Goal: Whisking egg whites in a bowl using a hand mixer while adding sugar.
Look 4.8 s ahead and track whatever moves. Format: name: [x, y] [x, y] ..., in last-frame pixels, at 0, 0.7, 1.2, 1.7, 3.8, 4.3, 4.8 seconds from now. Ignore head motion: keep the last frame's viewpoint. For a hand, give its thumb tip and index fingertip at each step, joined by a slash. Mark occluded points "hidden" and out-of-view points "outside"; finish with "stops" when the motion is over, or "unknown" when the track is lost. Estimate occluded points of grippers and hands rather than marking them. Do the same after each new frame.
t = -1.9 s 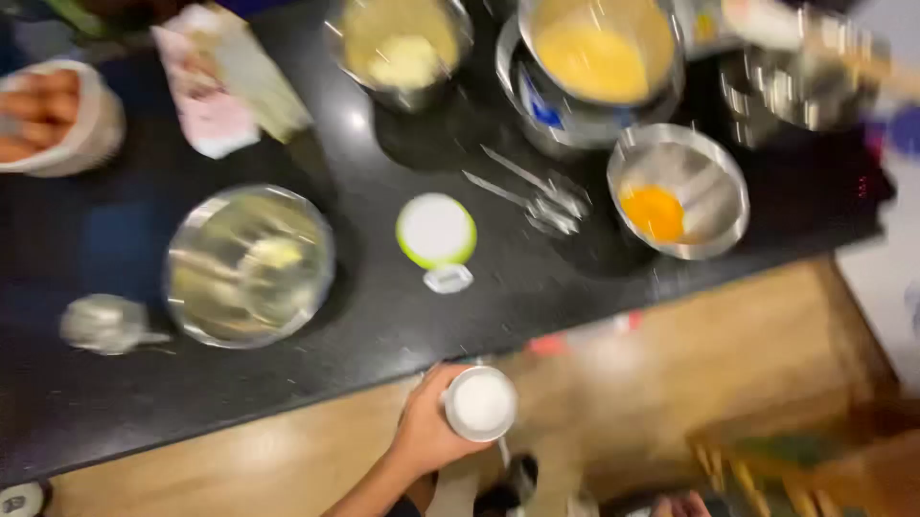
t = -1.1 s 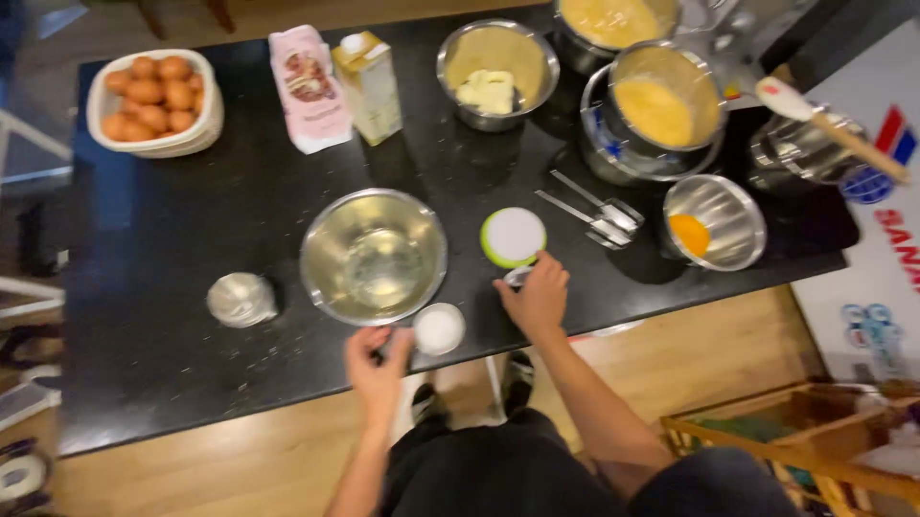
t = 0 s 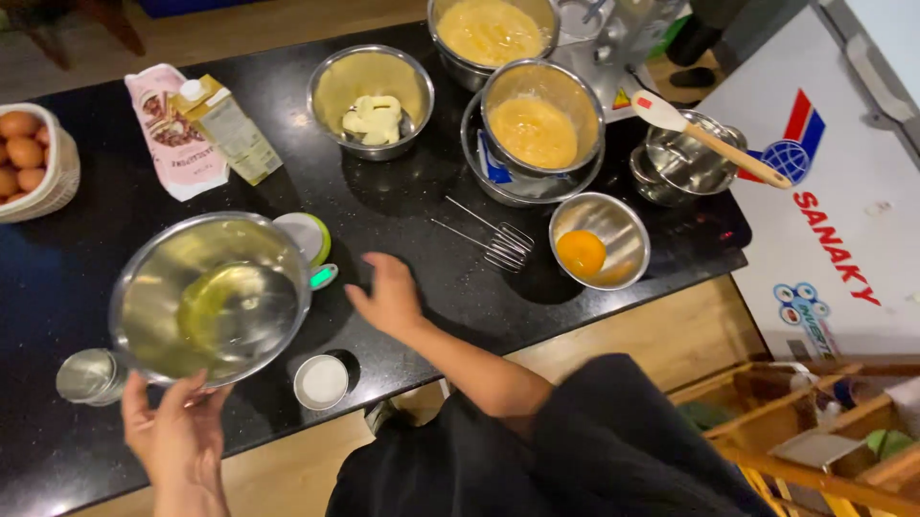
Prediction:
steel bowl of egg whites: [211, 300] [430, 286] [446, 294] [567, 457] stops
pair of metal beaters: [492, 238] [492, 238] [492, 242] [597, 371] hidden hidden [543, 495]
black and silver hand mixer: hidden hidden hidden hidden hidden [450, 298] [579, 433]
left hand: [201, 374]/[155, 356] [391, 325]/[361, 298] [396, 338]/[372, 327] [536, 411]/[526, 381] unknown
right hand: [354, 288]/[372, 257] [564, 299]/[561, 314] [497, 262]/[505, 230] [564, 340]/[561, 348] [424, 306]/[419, 288] [445, 323]/[445, 297] [560, 442]/[583, 430]

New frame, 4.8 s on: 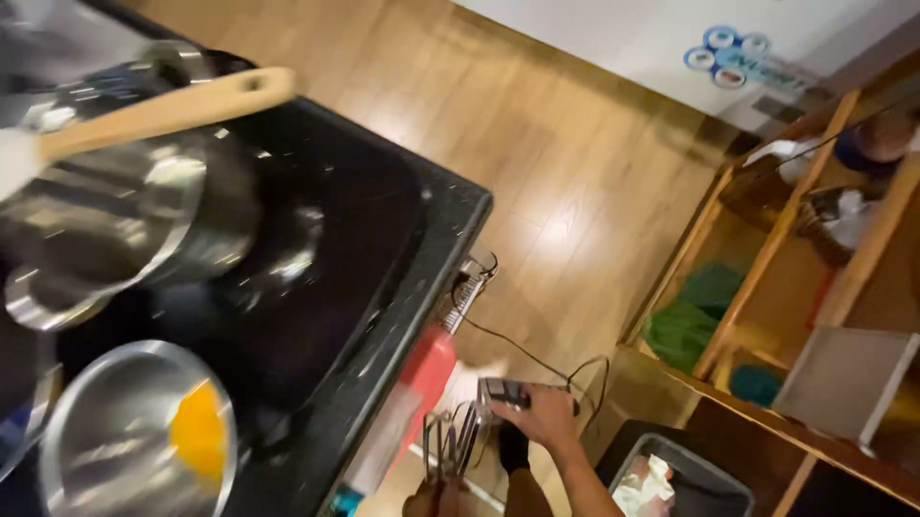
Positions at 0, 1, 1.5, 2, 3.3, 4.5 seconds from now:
pair of metal beaters: [448, 445] [342, 336] [365, 339] [374, 322] [436, 284] [464, 244]
black and silver hand mixer: [515, 396] [567, 361] [552, 363] [539, 359] [566, 355] [541, 315]
left hand: [456, 490]/[457, 470] [409, 335]/[420, 329] [441, 336]/[451, 326] [437, 325]/[446, 337] [470, 320]/[491, 321] [367, 357]/[370, 360]
right hand: [494, 403]/[520, 394] [681, 354]/[608, 298] [661, 352]/[593, 301] [622, 396]/[571, 347] [675, 363]/[600, 381] [578, 344]/[562, 356]

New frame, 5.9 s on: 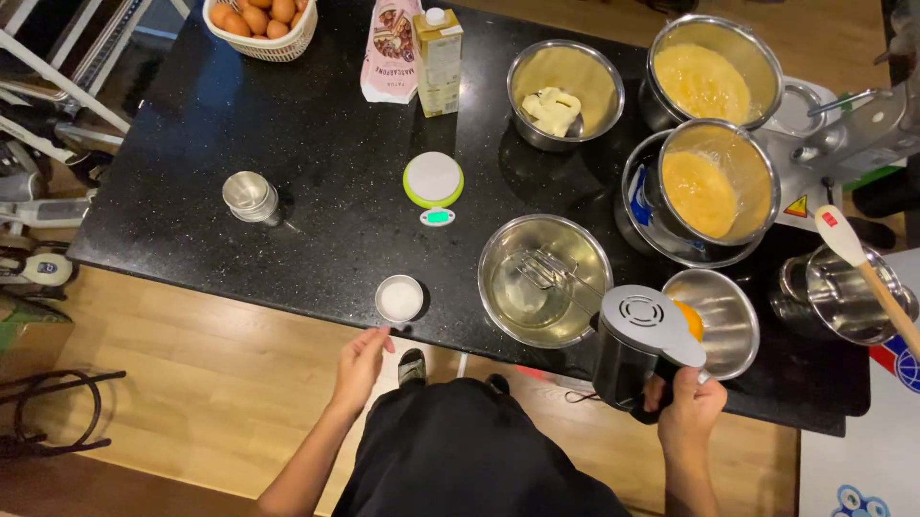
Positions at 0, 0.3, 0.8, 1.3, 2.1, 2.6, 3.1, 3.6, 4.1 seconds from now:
small metal cup of sugar: [400, 299] [400, 299] [400, 299] [400, 299] [400, 299] [358, 272] [354, 261] stops
green and white kitchen scale: [434, 184] [434, 184] [434, 178] [401, 144] [406, 151] stops
steel bowl of egg whites: [543, 281] [543, 281] [543, 281] [543, 281] [543, 281] [543, 281] [566, 271] [564, 275] [570, 281]
pair of metal beaters: [558, 281] [560, 277] [554, 247] [522, 258] [581, 251] [581, 251] [581, 251] [578, 287] [576, 306]
black and silver hand mixer: [640, 345] [631, 342] [617, 324] [591, 341] [647, 329] [647, 329] [647, 329] [664, 348] [647, 329]
left hand: [385, 330]/[391, 351] [346, 291]/[367, 300] [446, 228]/[405, 171] [396, 190]/[358, 149] [439, 326]/[388, 278] [379, 286]/[318, 261] [501, 295]/[478, 269] [498, 302]/[482, 259] [504, 308]/[491, 260]
right hand: [684, 366]/[658, 389] [691, 370]/[648, 373] [663, 368]/[623, 361] [641, 375]/[640, 361] [633, 375]/[674, 358] [639, 435]/[645, 446] [648, 387]/[672, 375] [657, 376]/[665, 375] [639, 329]/[665, 344]

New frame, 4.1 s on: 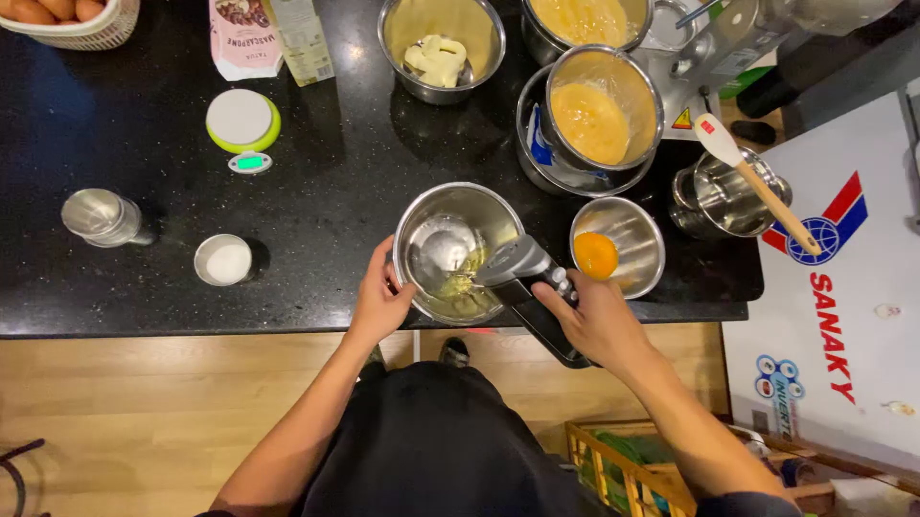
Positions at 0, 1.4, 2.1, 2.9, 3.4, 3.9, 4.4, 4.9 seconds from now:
black and silver hand mixer: [535, 292] [521, 285] stops
right hand: [537, 290]/[566, 300] [530, 273]/[559, 288] [525, 271]/[551, 280] [519, 271]/[550, 281] [520, 269]/[551, 280] stops

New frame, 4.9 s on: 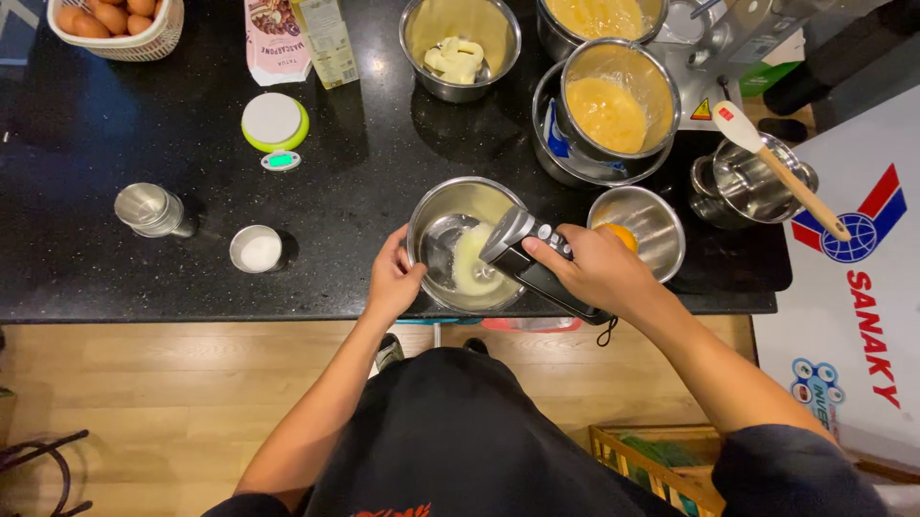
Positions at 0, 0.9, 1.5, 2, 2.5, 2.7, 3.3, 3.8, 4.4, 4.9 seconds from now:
pair of metal beaters: [479, 270] [474, 271] [474, 270] [472, 255] [471, 241] [480, 259] [477, 267] [479, 267] [478, 270] [435, 248]
black and silver hand mixer: [535, 260] [532, 261] [530, 261] [485, 241] [531, 229] [540, 246] [539, 257] [540, 254] [537, 260] [489, 231]
right hand: [527, 245]/[563, 260] [528, 247]/[561, 262] [526, 251]/[554, 265] [486, 226]/[509, 235] [529, 217]/[558, 224] [534, 251]/[569, 238] [531, 274]/[571, 260] [529, 272]/[570, 259] [528, 279]/[564, 261] [482, 247]/[514, 231]

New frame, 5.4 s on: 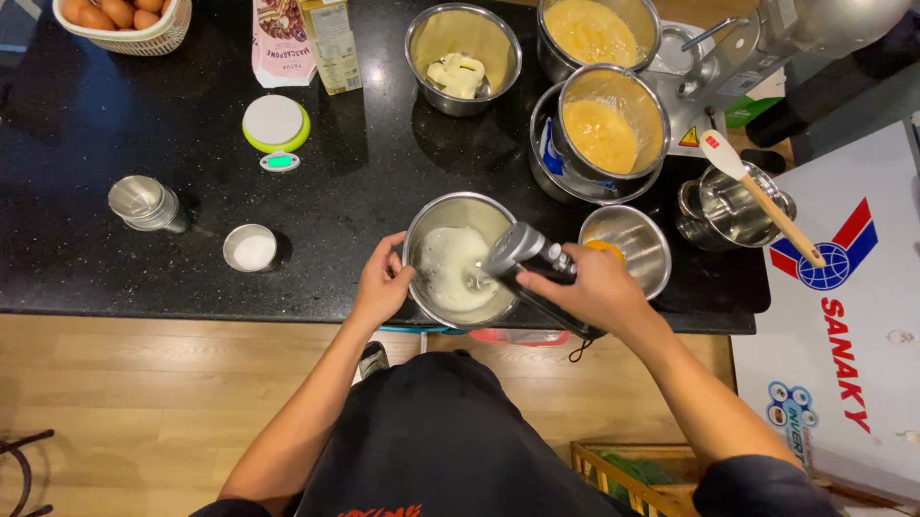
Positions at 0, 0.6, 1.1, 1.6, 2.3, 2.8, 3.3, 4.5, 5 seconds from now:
pair of metal beaters: [476, 273] [440, 249] [468, 282] [468, 282] [472, 277] [471, 285] [472, 285] [443, 239] [455, 250]
black and silver hand mixer: [536, 267] [497, 234] [525, 275] [523, 270] [526, 269] [524, 272] [525, 271] [494, 236] [503, 247]
left hand: [413, 269]/[408, 237] [410, 271]/[403, 239] [408, 271]/[403, 239] [410, 270]/[404, 238] [409, 269]/[403, 236] [410, 270]/[405, 237] [411, 269]/[406, 237] [400, 262]/[402, 251] [410, 253]/[408, 261]
right hand: [522, 282]/[554, 266] [489, 250]/[518, 239] [514, 289]/[548, 271] [512, 289]/[551, 279] [516, 288]/[554, 275] [514, 291]/[553, 276] [514, 290]/[550, 276] [482, 252]/[515, 243] [490, 261]/[523, 207]

